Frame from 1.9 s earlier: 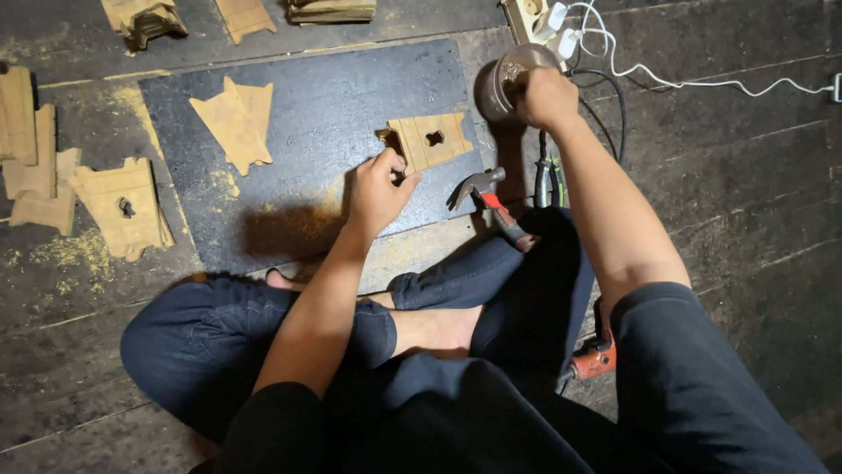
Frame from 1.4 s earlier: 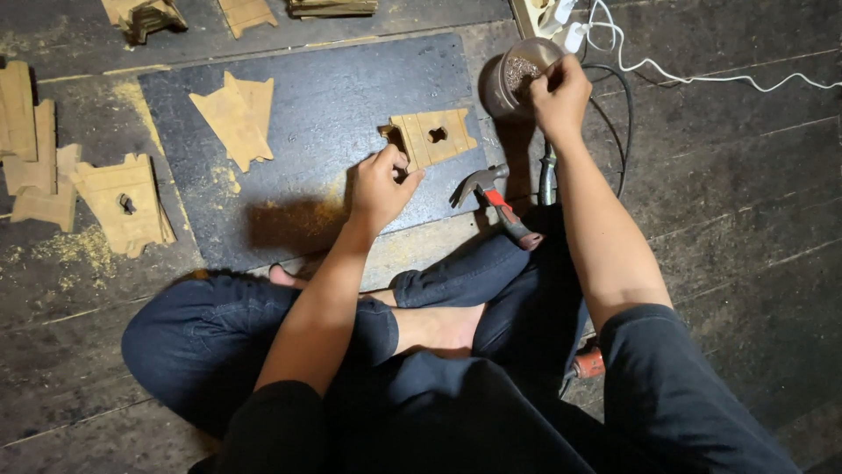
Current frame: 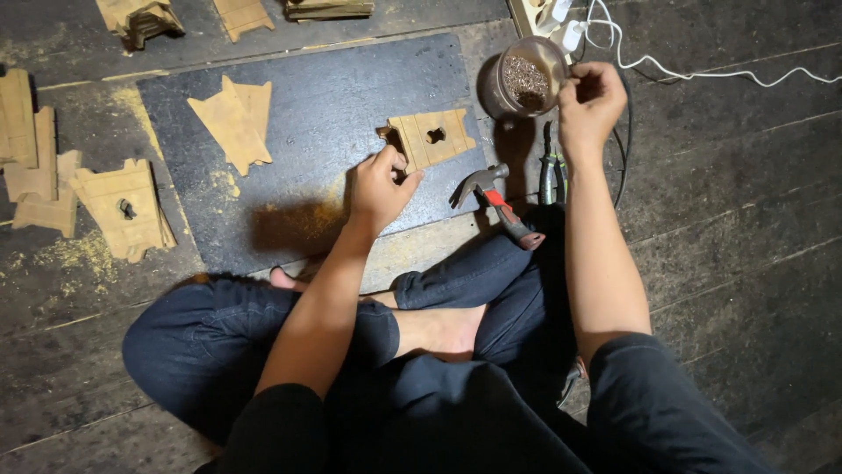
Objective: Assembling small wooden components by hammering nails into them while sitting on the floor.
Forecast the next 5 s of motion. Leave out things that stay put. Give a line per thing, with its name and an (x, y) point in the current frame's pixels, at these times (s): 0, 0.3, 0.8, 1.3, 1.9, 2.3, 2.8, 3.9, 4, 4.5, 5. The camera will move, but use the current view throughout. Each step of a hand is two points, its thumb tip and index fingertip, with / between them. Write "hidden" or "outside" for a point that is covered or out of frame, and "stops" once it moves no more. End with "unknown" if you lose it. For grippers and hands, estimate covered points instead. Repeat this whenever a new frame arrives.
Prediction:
small nail: (568, 79) (572, 76) (503, 122) (491, 142) (492, 141) (494, 141) (493, 143) (493, 144) (491, 144) (464, 149) (424, 157)
left hand: (417, 173)/(401, 168) (418, 173)/(402, 168) (417, 173)/(399, 166) (418, 174)/(399, 167) (418, 175)/(398, 168) (419, 177)/(399, 170) (418, 178)/(400, 170) (419, 179)/(400, 171) (419, 179)/(401, 171) (419, 177)/(396, 151) (419, 177)/(401, 152)
right hand: (570, 85)/(573, 73) (567, 86)/(579, 70) (503, 125)/(510, 117) (491, 146)/(491, 141) (493, 144)/(494, 142) (496, 143)/(496, 139) (496, 146)/(497, 141) (494, 147)/(497, 142) (493, 147)/(496, 142) (464, 158)/(468, 144) (430, 168)/(424, 156)

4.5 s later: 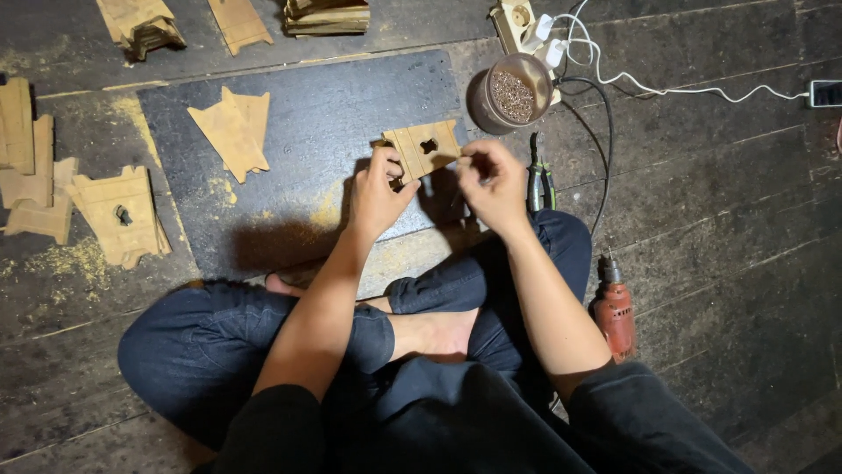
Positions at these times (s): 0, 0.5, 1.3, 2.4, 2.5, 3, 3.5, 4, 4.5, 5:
red-handled claw hammer: (487, 203) (487, 203) (487, 203) (480, 205) (481, 206) (456, 239) (462, 187) (478, 176) (461, 185) (474, 172)
small nail: (459, 158) (420, 165) (419, 167) hidden hidden hidden hidden hidden hidden hidden
right hand: (459, 166)/(463, 152) (426, 176)/(420, 164) (426, 180)/(423, 167) (461, 219)/(473, 198) (472, 228)/(479, 199) (462, 259)/(457, 241) (453, 217)/(455, 184) (471, 210)/(474, 179) (460, 212)/(455, 188) (478, 200)/(470, 173)

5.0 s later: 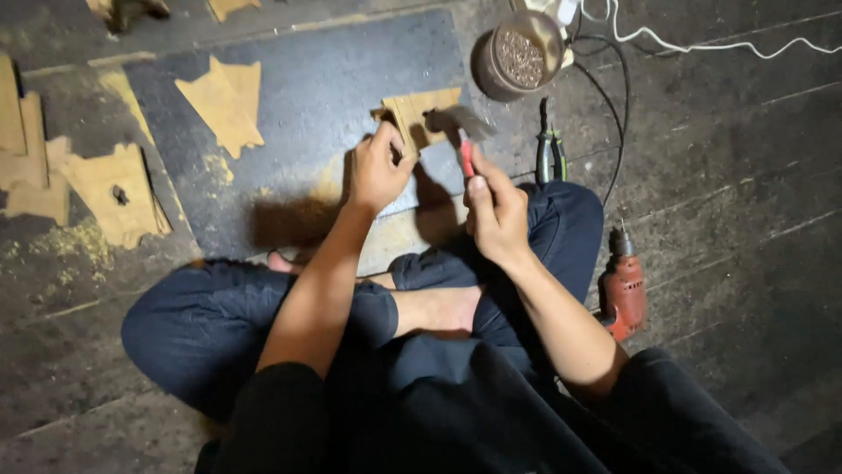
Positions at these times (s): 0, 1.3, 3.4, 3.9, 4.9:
tapered wooden box assembly: (421, 120) (236, 93) outside outside outside
red-handled claw hammer: (466, 153) (496, 147) (467, 141) stops
grooved wooden panel with a hole: (117, 195) (117, 195) (117, 195) (117, 195) (67, 128)
left hand: (410, 155)/(397, 146) (236, 128)/(247, 97) outside (14, 167)/outside (118, 134)/(22, 117)
right hand: (479, 180)/(471, 151) (493, 168)/(500, 151) (525, 470)/(509, 459) (453, 192)/(473, 146) (440, 133)/(462, 116)

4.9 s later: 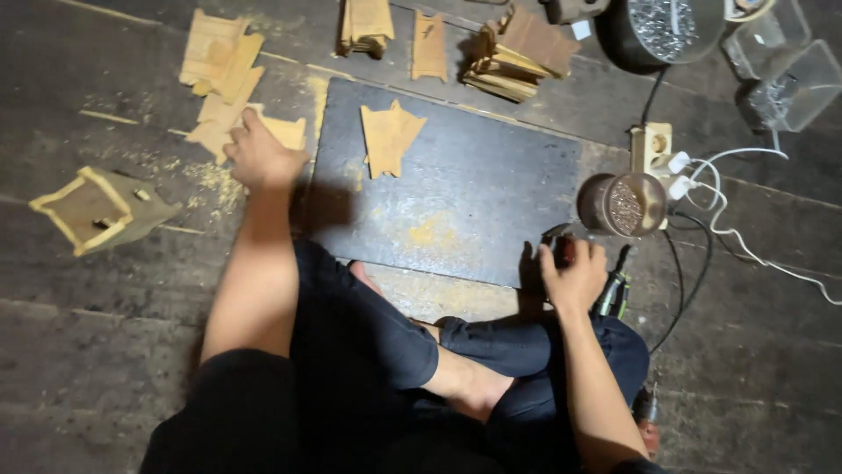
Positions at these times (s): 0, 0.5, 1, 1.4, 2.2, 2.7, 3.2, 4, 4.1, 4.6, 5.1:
grooved wooden panel with a hole: (279, 134) (430, 156) (513, 199) (516, 203) (350, 156) (457, 170) (451, 182) stops
grooved wooden panel with a hole: hidden (417, 160) (501, 206) (510, 211) (345, 161) hidden hidden hidden hidden hidden hidden
small bunch of plain wooden panels: (368, 18) (368, 18) (368, 18) (368, 18) (368, 18) (368, 18) (359, 11) (519, 109) (542, 128) (548, 200) (545, 205)
left hand: (302, 149)/(252, 114) (428, 167)/(389, 106) (508, 228)/(484, 155) (516, 235)/(498, 160) (356, 172)/(324, 103) (456, 192)/(444, 137) (375, 28)/outside (487, 132)/(482, 75) (511, 151)/(499, 92) (518, 172)/(498, 172) (520, 168)/(493, 180)
right hand: (542, 250)/(567, 245) (502, 227)/(519, 206) (499, 243)/(509, 206) (499, 251)/(512, 208) (495, 236)/(503, 204) (495, 225)/(506, 200) (496, 230)/(503, 207) (507, 233)/(517, 205) (508, 231)/(518, 206) (513, 242)/(539, 203) (515, 241)/(540, 197)

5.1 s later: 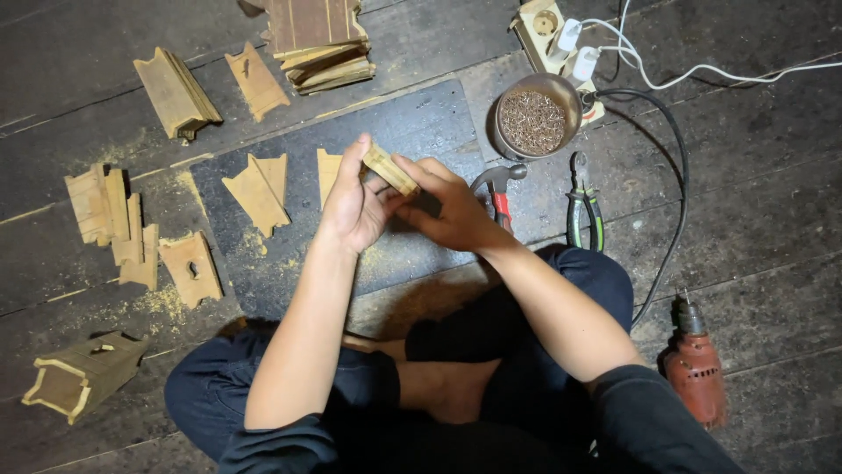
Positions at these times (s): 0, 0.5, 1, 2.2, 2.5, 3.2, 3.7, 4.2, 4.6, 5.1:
grooved wooden panel with a hole: (330, 175) (330, 175) (330, 175) (330, 175) (332, 175) (336, 176) (270, 193) (317, 196) (359, 210) (369, 201)
grooved wooden panel with a hole: hidden hidden hidden hidden hidden hidden (279, 203) (252, 219) stops
plain tapered wooden panel: (255, 198) (255, 198) (255, 198) (286, 184) (369, 159) (435, 140) (383, 201) (383, 222) (382, 225) (391, 221)
plain tapered wooden panel: (275, 175) (275, 175) (275, 175) (297, 176) (374, 157) (448, 132) (421, 158) stops
small bunch of plain wooden panels: (388, 170) (134, 95) (126, 62) (146, 87) stops
left hand: (363, 137)/(377, 152) (167, 111)/(93, 68) (174, 72)/(119, 47) (302, 182)/(259, 141) (372, 169)/(332, 118) (360, 197)/(317, 162) (288, 221)/(253, 185) (329, 211)/(314, 207) (374, 233)/(357, 221) (381, 236)/(361, 215)
right hand: (393, 216)/(391, 158) (395, 210)/(382, 173) (387, 207)/(369, 175) (382, 211)/(374, 165) (376, 208)/(377, 150) (403, 183)/(468, 93) (372, 228)/(389, 160) (365, 213)/(388, 179) (368, 207)/(394, 206) (389, 228)/(386, 216)

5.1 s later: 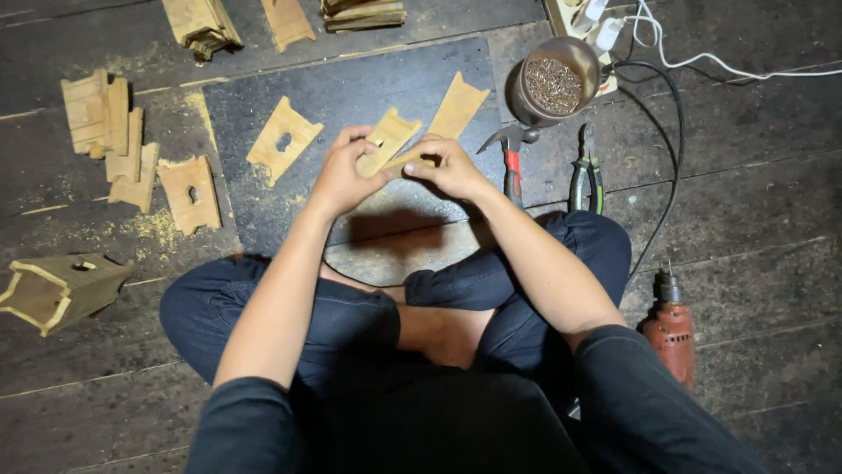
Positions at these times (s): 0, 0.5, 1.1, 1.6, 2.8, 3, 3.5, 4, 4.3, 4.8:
left hand: (394, 178)/(376, 156) (391, 171)/(391, 147) (379, 179)/(358, 139) (373, 164)/(365, 153) (366, 161)/(362, 157) (366, 162)/(363, 159) (366, 165)/(362, 155) (405, 156)/(402, 149) (409, 154)/(405, 151) (407, 149)/(403, 149)
right hand: (403, 170)/(401, 159) (420, 175)/(425, 131) (430, 163)/(431, 152) (438, 154)/(431, 138) (441, 149)/(439, 150) (444, 150)/(444, 155) (444, 150)/(444, 153) (443, 151)/(444, 154) (439, 151)/(443, 154) (442, 147)/(438, 146)

